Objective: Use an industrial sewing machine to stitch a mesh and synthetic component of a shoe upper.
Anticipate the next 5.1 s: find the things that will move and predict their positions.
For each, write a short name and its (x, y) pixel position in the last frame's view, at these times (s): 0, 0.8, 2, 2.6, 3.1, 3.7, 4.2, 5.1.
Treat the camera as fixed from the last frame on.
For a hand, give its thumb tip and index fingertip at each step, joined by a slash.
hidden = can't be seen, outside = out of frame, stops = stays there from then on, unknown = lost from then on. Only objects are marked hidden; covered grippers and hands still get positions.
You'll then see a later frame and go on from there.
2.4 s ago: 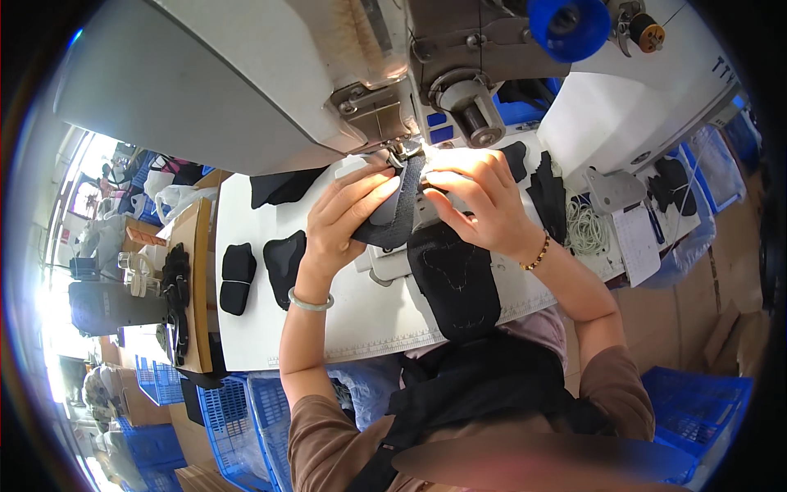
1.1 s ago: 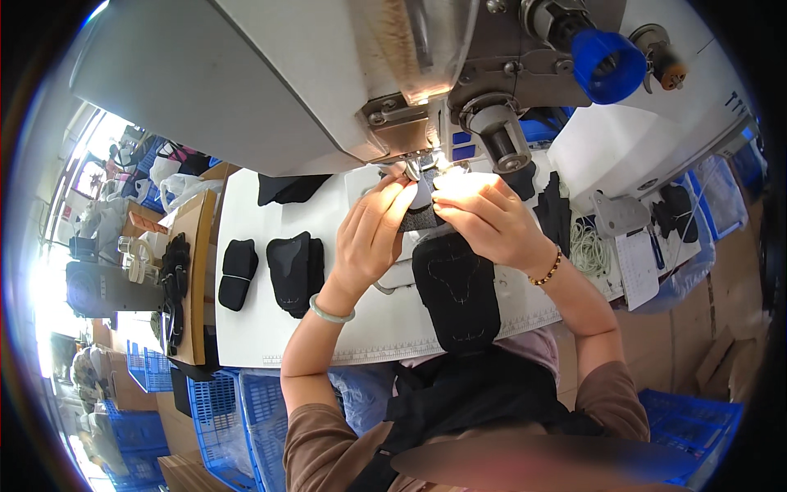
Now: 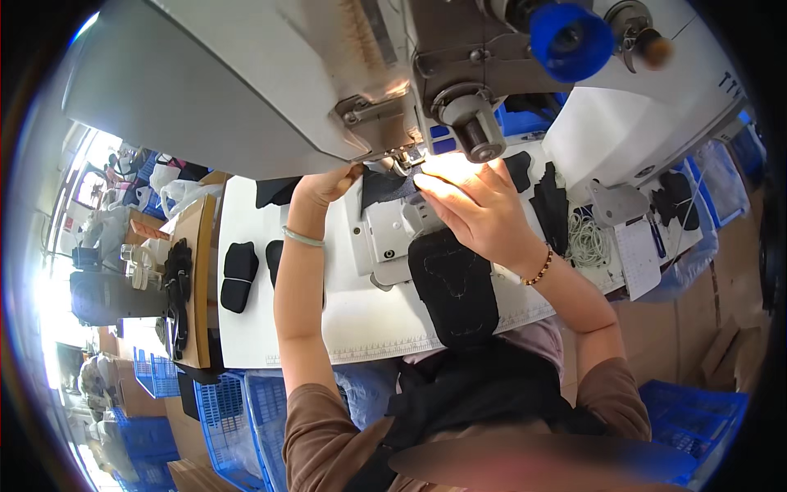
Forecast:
black mesh shoe piece with stitched overlay: (387, 184) (383, 209) (417, 214) (423, 210) (418, 206) (412, 203) (376, 193) (296, 273)
black three-lobed synthetic patch: (519, 169) (519, 169) (519, 169) (519, 169) (519, 169) (519, 169) (507, 173) (450, 271)
left hand: (360, 154)/(366, 142) (370, 176)/(388, 164) (398, 212)/(399, 191) (420, 209)/(416, 191) (397, 186)/(393, 171) (377, 177)/(385, 168) (334, 173)/(335, 166) (439, 286)/(422, 251)
right hand: (433, 202)/(424, 184) (429, 223)/(407, 208) (467, 216)/(446, 204) (470, 207)/(450, 189) (470, 205)/(440, 192) (460, 207)/(438, 189) (506, 166)/(514, 158) (470, 289)/(472, 282)

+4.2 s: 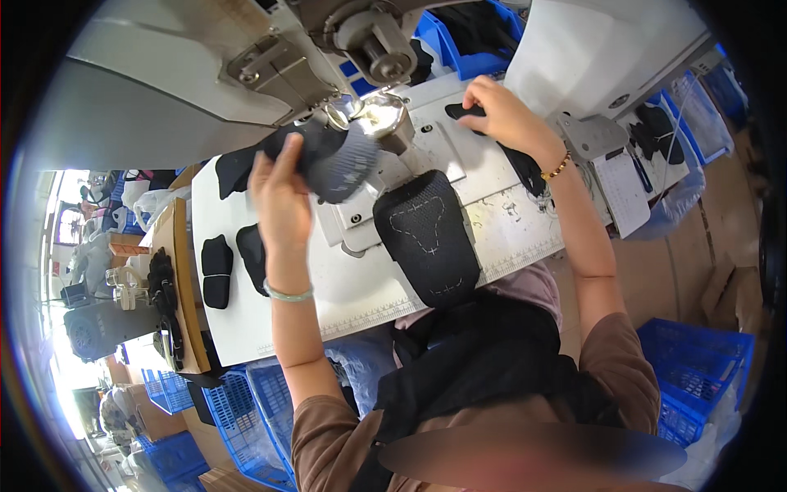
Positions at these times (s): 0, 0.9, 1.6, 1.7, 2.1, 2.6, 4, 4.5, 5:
black mesh shoe piece with stitched overlay: (326, 157) (266, 256) stops
black mesh shoe piece: (427, 237) (419, 235) (420, 234) (410, 222) (392, 195) (382, 196) (360, 211) (351, 200) (361, 164)
black three-lobed synthetic patch: (465, 114) (414, 225) (423, 220) (414, 207) (396, 179) (384, 177) (349, 185) (323, 164) (338, 143)
left hand: (283, 147)/(282, 139) (412, 244)/(388, 210) (412, 208)/(419, 198) (389, 194)/(405, 184) (396, 187)/(393, 167) (386, 187)/(387, 170) (346, 178)/(352, 163) (320, 165)/(330, 152) (326, 139)/(330, 134)
right hand: (467, 110)/(474, 101) (443, 243)/(443, 235) (431, 246)/(436, 227) (430, 220)/(440, 192) (415, 179)/(429, 172) (406, 178)/(420, 175) (419, 198)/(398, 205) (394, 188)/(365, 173) (407, 168)/(370, 151)

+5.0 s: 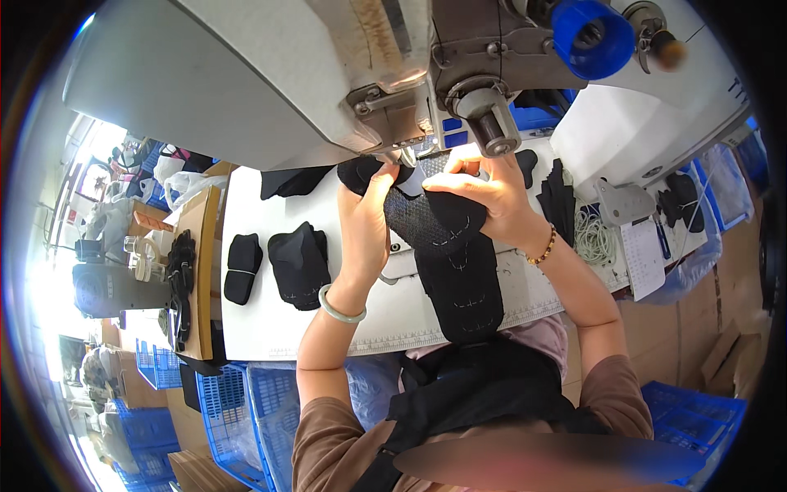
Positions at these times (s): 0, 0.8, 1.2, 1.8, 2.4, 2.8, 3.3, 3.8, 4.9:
black mesh shoe piece: (424, 203) (424, 206) (423, 202) (416, 194) (417, 189) (419, 187) (421, 185) (413, 193) (418, 192)
black three-lobed synthetic patch: (406, 178) (410, 180) (411, 177) (397, 173) (378, 172) (372, 183) (376, 191) (387, 197) (410, 194)
left hand: (387, 169)/(391, 164) (397, 177)/(400, 166) (393, 175)/(398, 164) (387, 170)/(393, 162) (388, 172)/(395, 166) (392, 174)/(401, 167) (389, 186)/(392, 175) (380, 176)/(385, 168) (366, 216)/(365, 201)
right hand: (455, 210)/(427, 189) (459, 211)/(429, 193) (462, 212)/(430, 186) (466, 209)/(434, 190) (465, 212)/(440, 191) (467, 189)/(451, 174) (477, 167)/(456, 146) (482, 154)/(475, 135) (473, 180)/(475, 210)

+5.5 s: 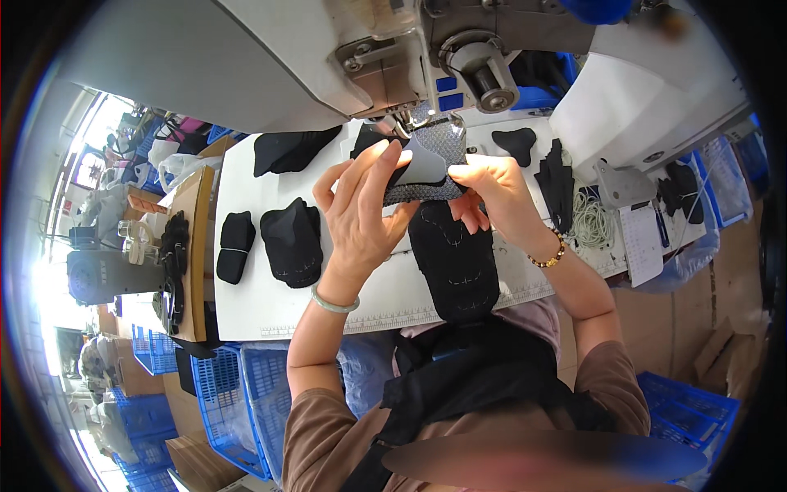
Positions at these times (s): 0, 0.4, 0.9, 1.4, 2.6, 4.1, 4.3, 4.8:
black mesh shoe piece: (421, 165) (427, 157) (427, 155) (410, 155) (411, 150) (412, 182) (421, 180) (421, 170)
black three-lobed synthetic patch: (421, 166) (430, 167) (426, 158) (406, 150) (409, 145) (412, 183) (421, 179) (417, 161)
left hand: (412, 191)/(396, 145) (408, 182)/(417, 165) (401, 173)/(410, 161) (386, 157)/(395, 142) (378, 161)/(392, 146) (384, 197)/(405, 163) (389, 202)/(409, 162) (390, 178)/(406, 150)
right hand: (452, 168)/(449, 195) (472, 172)/(472, 160) (463, 178)/(455, 169) (436, 184)/(421, 172) (436, 174)/(425, 159) (439, 205)/(432, 194) (450, 199)/(443, 189) (448, 183)/(443, 174)

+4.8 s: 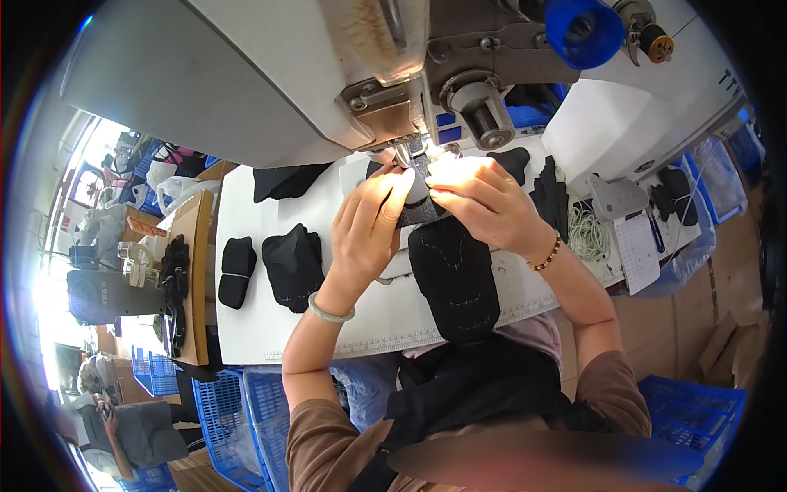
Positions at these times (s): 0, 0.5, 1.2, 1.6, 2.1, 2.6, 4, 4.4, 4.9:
black mesh shoe piece: (419, 196) (409, 184) (382, 179) (377, 181) (379, 187) (385, 201) (428, 204) (430, 200) (416, 202)
black three-lobed synthetic patch: (416, 187) (409, 173) hidden hidden (386, 163) (368, 170) (397, 194) (386, 188) (378, 170)
left hand: (390, 204)/(404, 177) (385, 189)/(396, 173) (369, 155)/(369, 149) (365, 151)/(380, 153) (365, 156)/(387, 152) (372, 173)/(388, 156) (427, 196)/(423, 188) (418, 188)/(406, 169) (388, 176)/(389, 165)
right hand: (446, 208)/(441, 200) (441, 197)/(428, 180) (432, 192)/(426, 177) (435, 193)/(425, 174) (432, 204)/(417, 185) (431, 215)/(408, 199) (473, 197)/(453, 178) (470, 196)/(448, 175) (464, 204)/(437, 189)

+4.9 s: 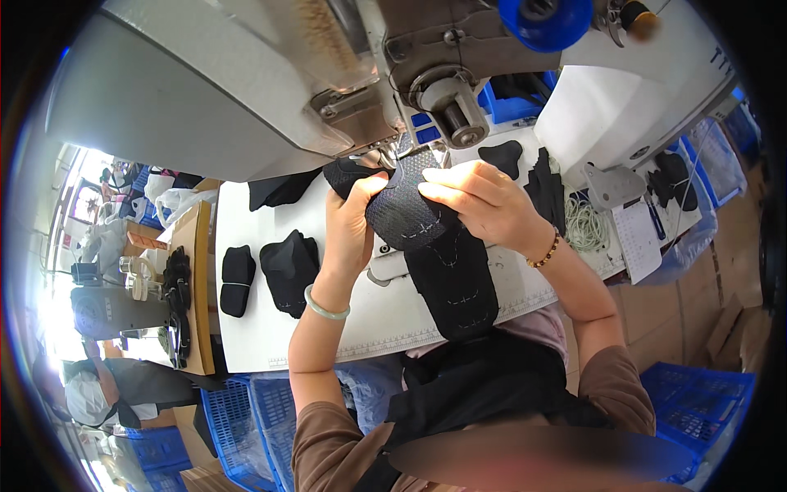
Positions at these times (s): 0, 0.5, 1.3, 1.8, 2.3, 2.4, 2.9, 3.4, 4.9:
black mesh shoe piece: (406, 203) (403, 201) (272, 271) (290, 277) stops
black three-lobed synthetic patch: (366, 173) (362, 172) (304, 237) (282, 265) stops
black mesh shoe piece: (451, 279) (451, 279) (451, 279) (442, 276) (419, 277) (403, 285) (418, 254) (415, 242) (401, 279)
black three-lobed synthetic patch: (503, 155) (503, 155) (491, 155) (441, 259) (434, 254) (435, 254) (421, 233) (427, 227) (399, 237)
left hand: (377, 178)/(378, 167) (368, 175)/(377, 167) (263, 256)/(247, 258) (425, 250)/(408, 226) (407, 243)/(400, 240) (387, 248)/(391, 246) (423, 231)/(424, 207) (415, 231)/(427, 213) (390, 223)/(397, 208)
right hand: (455, 202)/(427, 189) (457, 182)/(448, 173) (504, 158)/(511, 156) (457, 280)/(458, 271) (462, 274)/(464, 270) (459, 268)/(462, 267) (443, 247)/(458, 236) (443, 232)/(453, 235) (458, 233)/(443, 236)

